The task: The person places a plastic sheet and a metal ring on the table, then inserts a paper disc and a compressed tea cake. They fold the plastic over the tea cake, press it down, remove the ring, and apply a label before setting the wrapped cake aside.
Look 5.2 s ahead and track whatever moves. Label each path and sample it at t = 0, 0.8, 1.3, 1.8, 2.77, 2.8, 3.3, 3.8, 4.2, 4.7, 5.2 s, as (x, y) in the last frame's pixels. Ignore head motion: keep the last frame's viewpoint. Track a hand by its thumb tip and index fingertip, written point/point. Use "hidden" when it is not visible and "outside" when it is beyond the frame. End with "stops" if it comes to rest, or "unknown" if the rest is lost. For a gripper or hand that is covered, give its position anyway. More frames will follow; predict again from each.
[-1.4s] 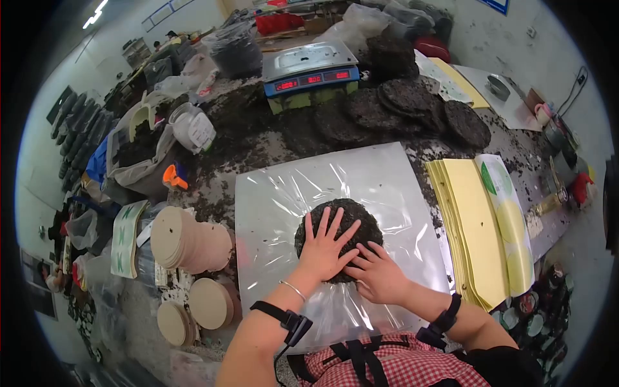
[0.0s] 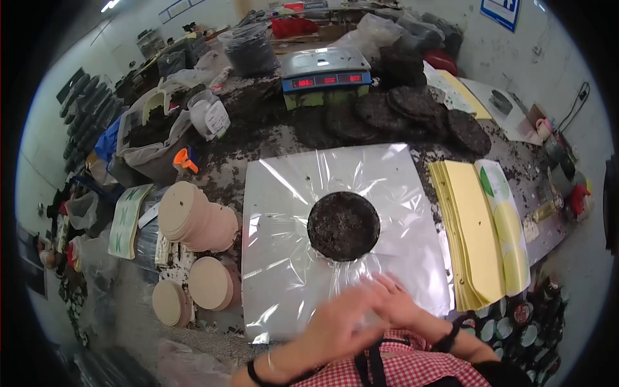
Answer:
metal ring mold: (343, 226) (343, 226) (343, 226) (343, 226) (343, 226) (343, 226) (343, 226) (343, 226) (343, 226) (343, 226) (334, 251)
dark round tea cake: (343, 226) (341, 226) (335, 204) (334, 187) (370, 204) (371, 202) (369, 193) (340, 204) (328, 192) (320, 201) (311, 238)
clear plastic sheet: (343, 237) (346, 224) (341, 245) (345, 250) (327, 248) (326, 249) (331, 248) (341, 242) (342, 244) (346, 248) (339, 254)
round green and white label: (491, 181) (491, 181) (491, 181) (491, 181) (494, 181) (494, 182) (523, 186) (342, 234) (343, 226) (341, 237) (329, 249)
yellow label backing sheet: (504, 227) (504, 227) (504, 227) (504, 227) (509, 208) (509, 209) (498, 211) stops
left hand: (376, 316)/(377, 294) (348, 230)/(341, 224) (326, 242)/(315, 225) (335, 235)/(341, 220) (341, 244)/(343, 211) (342, 243)/(344, 210) (352, 240)/(347, 208) (338, 230)/(351, 221) (352, 235)/(349, 219) (334, 272)/(331, 239) (296, 223)/(307, 219)
right hand: (375, 301)/(360, 289) (370, 226)/(379, 209) (346, 238)/(337, 223) (344, 234)/(345, 202) (482, 185)/(483, 173) (484, 188)/(484, 176) (532, 195)/(532, 197) (351, 268)/(353, 229) (345, 246)/(351, 217) (330, 231)/(332, 203) (327, 288)/(312, 266)

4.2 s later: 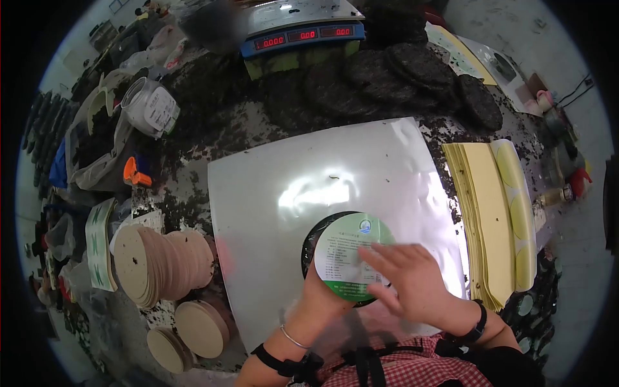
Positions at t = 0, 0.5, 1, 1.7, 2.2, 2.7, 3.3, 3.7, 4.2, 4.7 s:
metal ring mold: (346, 257) (346, 257) (340, 275) (457, 305) (424, 295) (349, 311) (298, 321) (315, 303) (319, 294) (319, 294)
dark round tea cake: (346, 257) (346, 264) (337, 284) (343, 272) (304, 293) (255, 320) (352, 329) hidden hidden hidden
clear plastic sheet: (346, 257) (346, 264) (337, 284) (343, 272) (304, 293) (255, 320) (352, 329) hidden hidden hidden
round green and white label: (354, 256) (348, 266) (335, 288) (344, 272) (304, 295) (254, 324) (355, 327) hidden hidden hidden
left hand: (369, 272)/(359, 242) (347, 312)/(339, 274) (287, 253)/(300, 241) (332, 289)/(297, 264) (287, 314)/(278, 298) (247, 344)/(239, 326) (354, 370)/(298, 325) (329, 352)/(298, 324) (280, 364)/(249, 366) (259, 354)/(252, 360)
right hand: (364, 294)/(365, 248) (335, 261)/(333, 223) (341, 332)/(319, 312) (371, 282)/(378, 253) (390, 301)/(382, 274) (370, 342)/(361, 334) (384, 333)/(389, 283) (553, 302)/(558, 254) (412, 282)/(430, 261) (443, 263)/(466, 242)

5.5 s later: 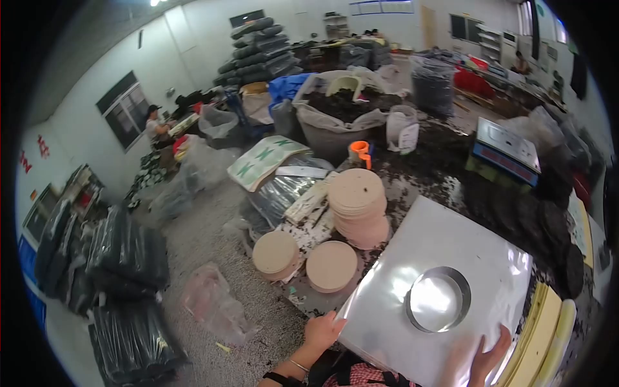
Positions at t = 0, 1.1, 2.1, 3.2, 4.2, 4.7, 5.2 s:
metal ring mold: (439, 299) outside (536, 341) (510, 340) (470, 287) stops
clear plastic sheet: (435, 295) (450, 300) (442, 304) (474, 298) (442, 289) (451, 297) (451, 297)
tan paper disc: (331, 264) (331, 264) (331, 264) (331, 264) (331, 264) (332, 268) (391, 272)
left hand: (346, 320)/(332, 322) (477, 382)/(478, 373) (480, 379)/(479, 375) (485, 287)/(483, 294) (363, 300)/(350, 283) (348, 293)/(329, 268) (351, 277)/(344, 267)
right hand: (485, 342)/(503, 329) outside (521, 351)/(521, 355) (485, 361)/(486, 361) (484, 352)/(498, 338) (515, 322)/(522, 305) (547, 231)/(558, 214)

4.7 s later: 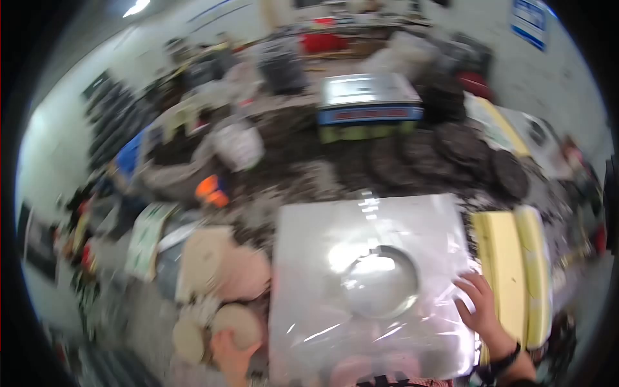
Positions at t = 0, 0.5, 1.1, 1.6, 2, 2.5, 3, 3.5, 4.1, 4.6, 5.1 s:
tan paper disc: (237, 328) (278, 319) (368, 288) hidden hidden hidden hidden hidden hidden hidden hidden
dark round tea cake: (460, 144) (458, 140) (483, 155) (388, 286) (383, 281) (381, 283) (381, 283) hidden hidden hidden hidden
dark round tea cake: hidden hidden (459, 145) (459, 145) (459, 145) (459, 145) (442, 144) (383, 282) stops
left hand: (261, 346)/(230, 334) (246, 340)/(236, 333) (361, 323)/(368, 308) (343, 297)/(326, 278) (372, 300)/(369, 264) (308, 282)/(290, 272) (280, 279)/(263, 263) (399, 292)/(405, 260) (392, 290)/(394, 262) (391, 305)/(396, 266) outside
right hand: (458, 300)/(456, 282) (458, 159)/(463, 134) (511, 217)/(506, 180) (399, 325)/(384, 308) (386, 306)/(379, 260) (450, 215)/(455, 195) (470, 190)/(462, 174) (404, 318)/(390, 304) (390, 322)/(389, 314) (440, 340)/(444, 333) (393, 347)/(385, 334)

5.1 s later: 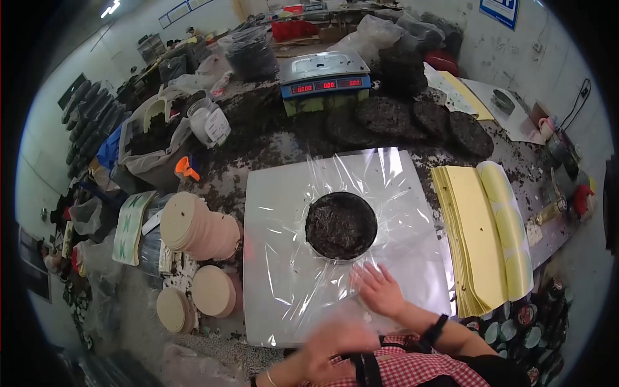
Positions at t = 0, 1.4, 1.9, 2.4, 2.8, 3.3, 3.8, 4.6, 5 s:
metal ring mold: (341, 226) (341, 226) (341, 226) (341, 226) (341, 226) (341, 226) (341, 226) (341, 226) (330, 258)
clear plastic sheet: (341, 237) (327, 244) (342, 258) (323, 243) (315, 239) (323, 242) (336, 251) (342, 259) (337, 259)
dark round tea cake: (341, 226) (337, 238) (338, 240) (339, 242) (337, 243) (347, 243) (338, 242) (333, 246) (328, 257)
round green and white label: hidden hidden hidden hidden (525, 271) (532, 282) (379, 232) (328, 240) (324, 257)
yellow label backing sheet: (506, 228) (506, 228) (506, 228) (506, 228) (483, 240) (483, 233) stops
left hand: (354, 364)/(370, 341) (309, 233)/(294, 217) (334, 248)/(339, 222) (342, 249)/(344, 221) (338, 248)/(340, 220) (348, 249)/(348, 219) (349, 252)/(352, 226) (324, 291)/(315, 262) (296, 234)/(303, 228)
right hand: (362, 295)/(351, 279) (339, 236)/(333, 222) (345, 239)/(337, 209) (483, 307)/(481, 281) (487, 306)/(490, 297) (536, 278)/(534, 282) (385, 265)/(390, 230) (324, 240)/(322, 214) (309, 297)/(296, 278)

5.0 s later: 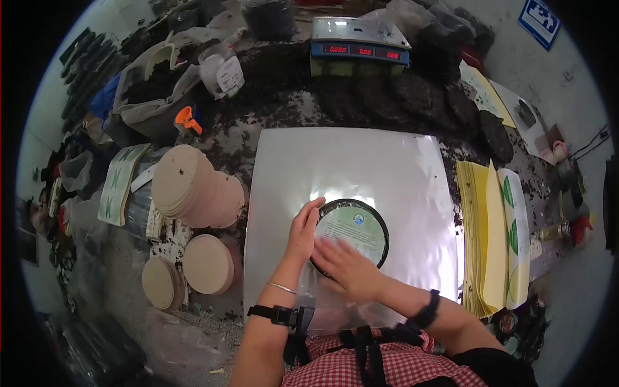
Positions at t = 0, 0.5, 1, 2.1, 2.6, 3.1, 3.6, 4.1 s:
metal ring mold: (349, 239) (465, 316) (453, 368) (369, 211) stops
round green and white label: (349, 240) (364, 245) hidden hidden hidden hidden hidden hidden
clear plastic sheet: hidden (367, 230) (375, 234) (351, 227) stops
tan paper disc: (207, 263) (207, 263) (207, 263) (207, 263) (208, 261) (271, 242) (371, 208) hidden
dark round tea cake: (414, 96) (414, 96) (414, 96) (414, 96) (414, 96) (416, 97) (433, 101) (365, 214)
left hand: (315, 208)/(324, 202) (344, 233)/(321, 221) (456, 299)/(449, 293) (320, 307)/(299, 285) (229, 280)/(205, 275) (209, 274)/(199, 262) (371, 238)/(375, 223) (372, 241)/(362, 181)
right hand: (323, 282)/(310, 258) (441, 304)/(427, 297) (430, 352)/(422, 367) (413, 295)/(415, 270) (446, 237)/(447, 230) (428, 117)/(420, 100) (485, 175)/(478, 136) (385, 245)/(372, 201)

